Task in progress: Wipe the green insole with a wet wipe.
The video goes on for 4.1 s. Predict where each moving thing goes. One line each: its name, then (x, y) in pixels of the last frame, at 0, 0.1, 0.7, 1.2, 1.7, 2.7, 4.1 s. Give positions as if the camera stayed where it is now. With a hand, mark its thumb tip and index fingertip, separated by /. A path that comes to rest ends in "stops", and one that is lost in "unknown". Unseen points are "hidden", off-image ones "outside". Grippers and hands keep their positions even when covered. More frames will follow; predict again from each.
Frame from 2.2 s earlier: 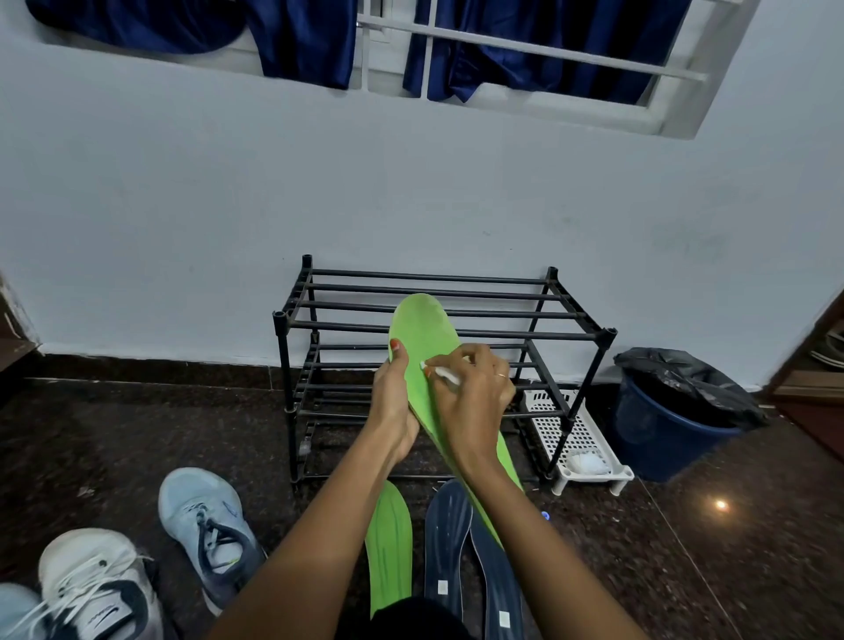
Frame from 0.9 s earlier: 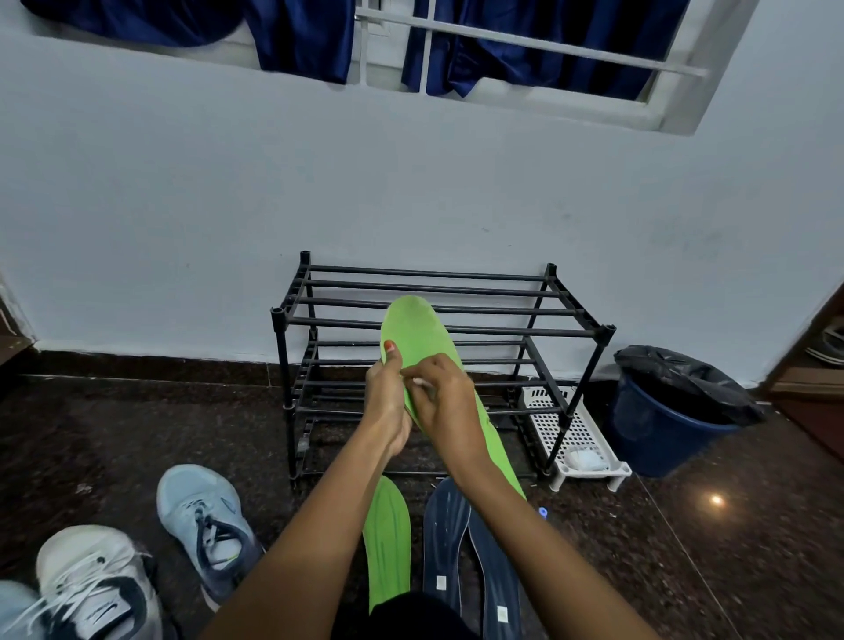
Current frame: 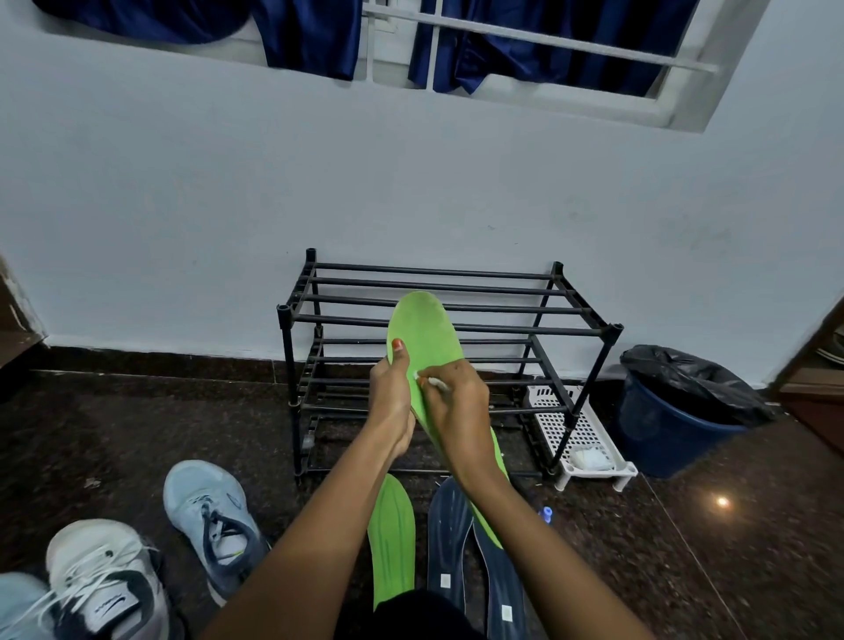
green insole: (430, 372) (423, 388) (426, 366) (423, 384) (429, 385) (424, 383) (431, 386)
white wet wipe: (433, 381) (435, 370) (425, 386) (440, 355) (447, 365) (446, 368) (441, 356)
right hand: (428, 378)/(421, 370) (434, 366)/(426, 362) (421, 384)/(410, 376) (435, 354)/(426, 348) (445, 363)/(436, 355) (441, 363)/(433, 355) (446, 350)/(443, 344)

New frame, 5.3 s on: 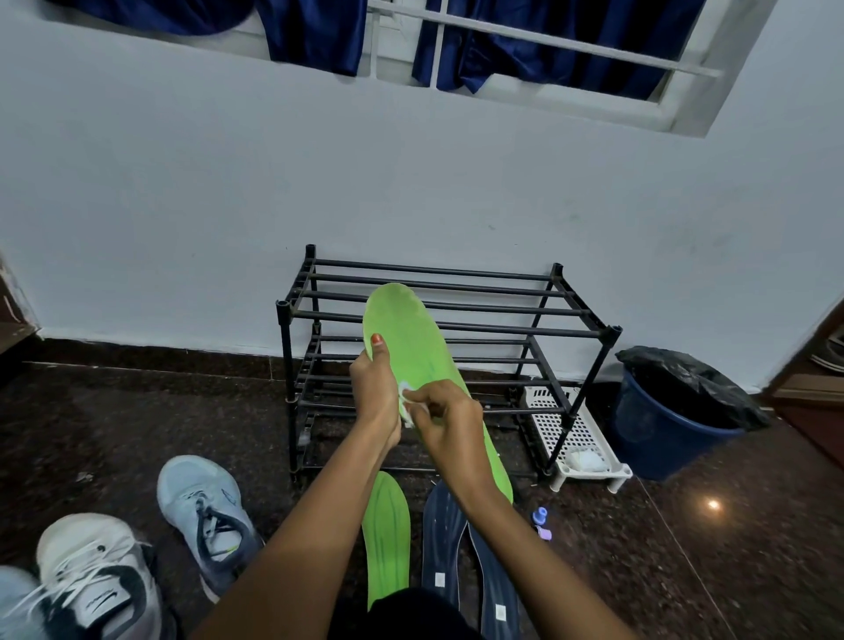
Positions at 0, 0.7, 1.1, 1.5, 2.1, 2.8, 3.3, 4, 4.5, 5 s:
green insole: (422, 372) (429, 391) (425, 400) (425, 394) (421, 386) (418, 376) (430, 386) (428, 389) stops
white wet wipe: (406, 402) (426, 366) (423, 367) (412, 399) (409, 405) (411, 412) (434, 348) (442, 348) (439, 362) (432, 368)
left hand: (375, 333)/(397, 336) (395, 324)/(449, 347) (396, 331)/(444, 349) (387, 330)/(433, 348) (374, 325)/(417, 340) (370, 328)/(415, 339) (386, 336)/(425, 344) (385, 337)/(416, 350) stops
right hand: (408, 401)/(404, 396) (430, 366)/(424, 341) (429, 366)/(420, 344) (418, 388)/(404, 381) (409, 391)/(399, 389) (414, 400)/(403, 398) (442, 345)/(435, 340) (452, 347)/(440, 340) (449, 360)/(437, 352) (445, 363)/(432, 359)

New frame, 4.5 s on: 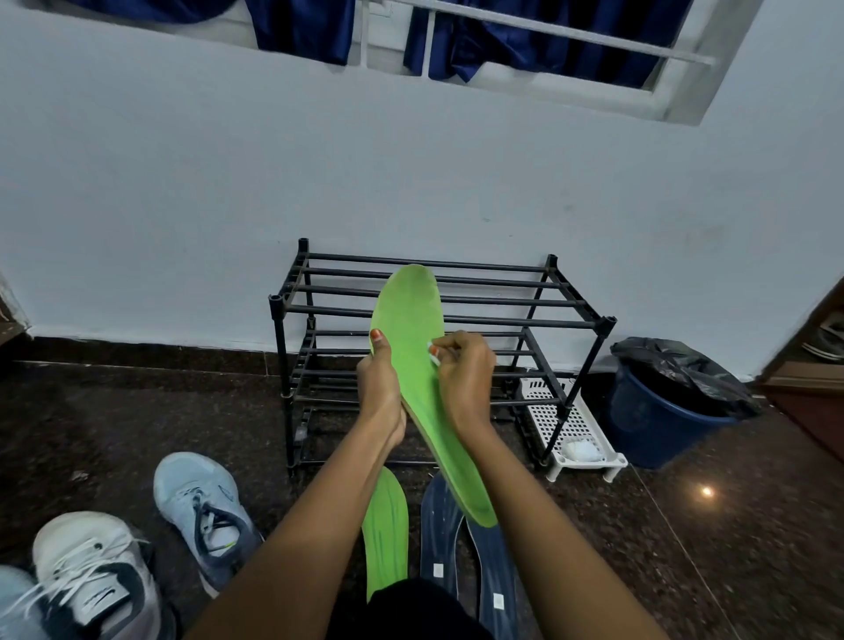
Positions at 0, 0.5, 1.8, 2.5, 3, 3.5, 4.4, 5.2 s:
green insole: (421, 379) (417, 379) (421, 375) (426, 356) (417, 342) (412, 343) (409, 347) (404, 348)
white wet wipe: (434, 354) (426, 360) (428, 405) (423, 378) (404, 391) (406, 378) (409, 376) (412, 365)
left hand: (377, 330)/(411, 342) (376, 327)/(411, 339) (375, 322)/(407, 331) (396, 336)/(433, 345) (382, 330)/(415, 336) (381, 331)/(413, 335) (380, 332)/(408, 338) (378, 335)/(407, 342)
right hand: (444, 351)/(431, 344) (439, 355)/(426, 351) (422, 391)/(418, 392) (428, 367)/(417, 364) (414, 377)/(399, 373) (418, 367)/(404, 363) (418, 367)/(409, 367) (418, 357)/(410, 354)

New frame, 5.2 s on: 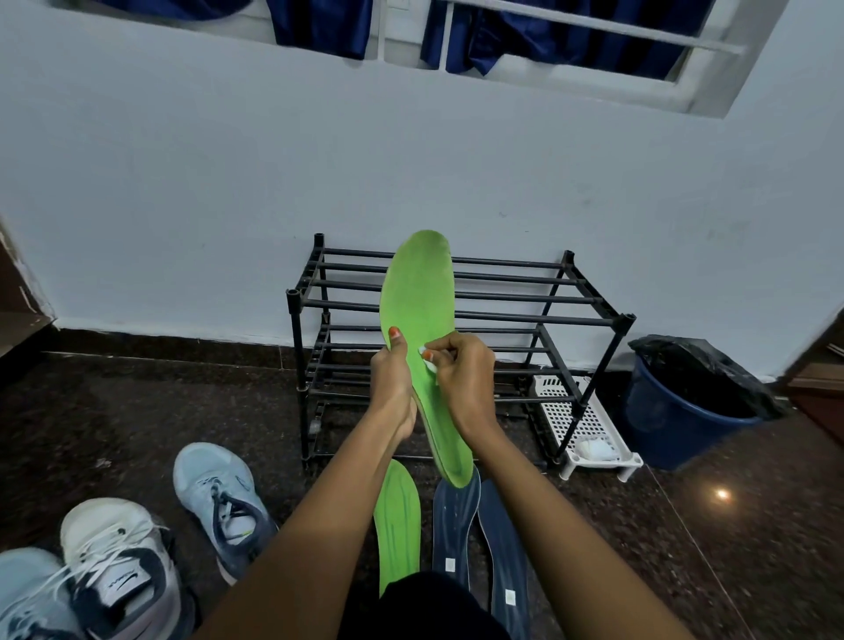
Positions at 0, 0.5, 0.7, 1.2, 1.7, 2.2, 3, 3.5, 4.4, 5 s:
green insole: (421, 343) (422, 355) (416, 353) (428, 356) (420, 349) (420, 346) (417, 343) (414, 337) (409, 329) (419, 329)
white wet wipe: (429, 360) (433, 348) (425, 356) (434, 332) (427, 346) (412, 380) (412, 386) (412, 357) (417, 348) (425, 358)
left hand: (396, 330)/(424, 337) (396, 329)/(424, 337) (390, 329)/(416, 334) (398, 328)/(427, 336) (393, 329)/(422, 334) (384, 323)/(412, 330) (380, 321)/(409, 328) (384, 328)/(412, 329) (384, 323)/(416, 326) (397, 328)/(427, 332)
right hand: (435, 352)/(427, 350) (439, 343)/(435, 327) (438, 374)/(431, 342) (436, 330)/(438, 328) (436, 346)/(430, 342) (419, 385)/(410, 381) (414, 386)/(401, 382) (428, 361)/(413, 353) (413, 349)/(410, 342) (429, 357)/(423, 350)

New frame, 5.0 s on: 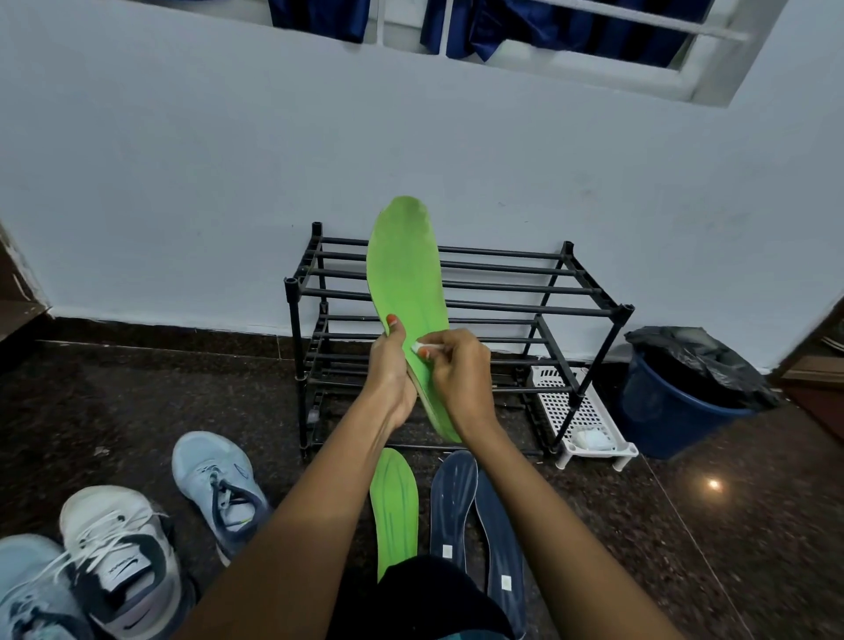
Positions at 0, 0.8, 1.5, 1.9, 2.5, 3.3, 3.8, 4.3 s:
green insole: (418, 318) (414, 317) (399, 314) (416, 314) (425, 322) (424, 326) (424, 322) (435, 343)
white wet wipe: (425, 347) (413, 363) (411, 376) (435, 335) (442, 339) (438, 324) (431, 351) (443, 327)
left hand: (396, 317)/(426, 322) (389, 313)/(418, 320) (379, 314)/(406, 321) (403, 326)/(423, 324) (418, 334)/(433, 329) (420, 335)/(436, 325) (413, 333)/(428, 329) (422, 336)/(437, 330)
right hand: (428, 346)/(422, 339) (412, 364)/(404, 356) (410, 376)/(405, 367) (442, 335)/(436, 327) (449, 337)/(443, 331) (447, 325)/(438, 318) (439, 351)/(425, 347) (449, 327)/(439, 320)

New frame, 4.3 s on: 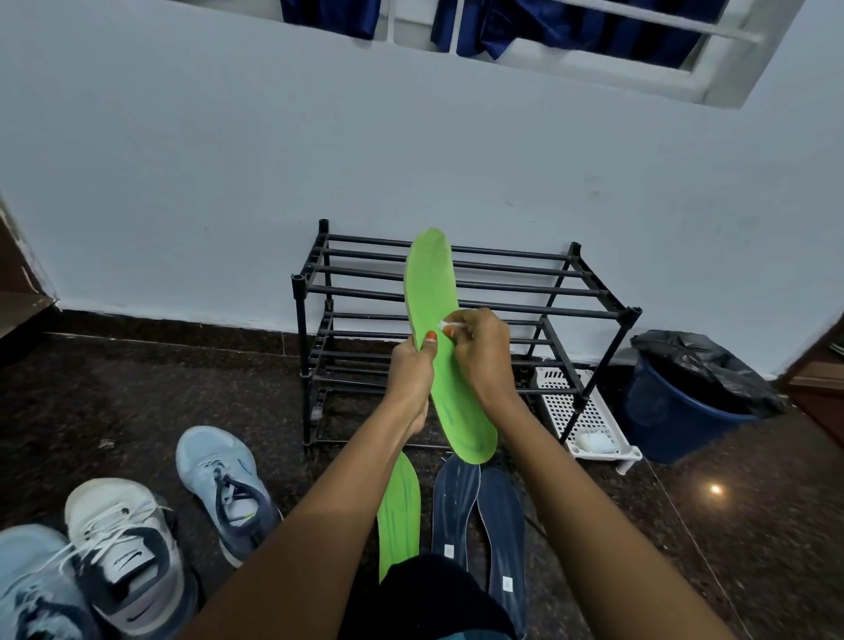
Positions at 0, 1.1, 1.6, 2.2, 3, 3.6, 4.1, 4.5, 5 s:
green insole: (442, 342) (432, 325) (437, 318) (440, 330) (427, 326) (424, 316) (431, 314) (423, 316) (416, 313)
white wet wipe: (450, 326) (431, 366) (443, 331) (433, 362) (426, 386) (414, 382) (426, 362) (427, 384) (419, 380)
left hand: (429, 334)/(444, 329) (416, 333)/(435, 336) (424, 319)/(454, 331) (423, 333)/(459, 344) (408, 326)/(439, 340) (401, 319)/(435, 332) (415, 323)/(451, 337) (404, 321)/(441, 334) (400, 320)/(432, 331)
right hand: (456, 326)/(445, 319) (437, 366)/(425, 359) (438, 329)/(436, 322) (444, 360)/(432, 355) (433, 385)/(421, 379) (428, 387)/(418, 375) (446, 362)/(431, 345) (433, 383)/(424, 372) (429, 380)/(415, 368)

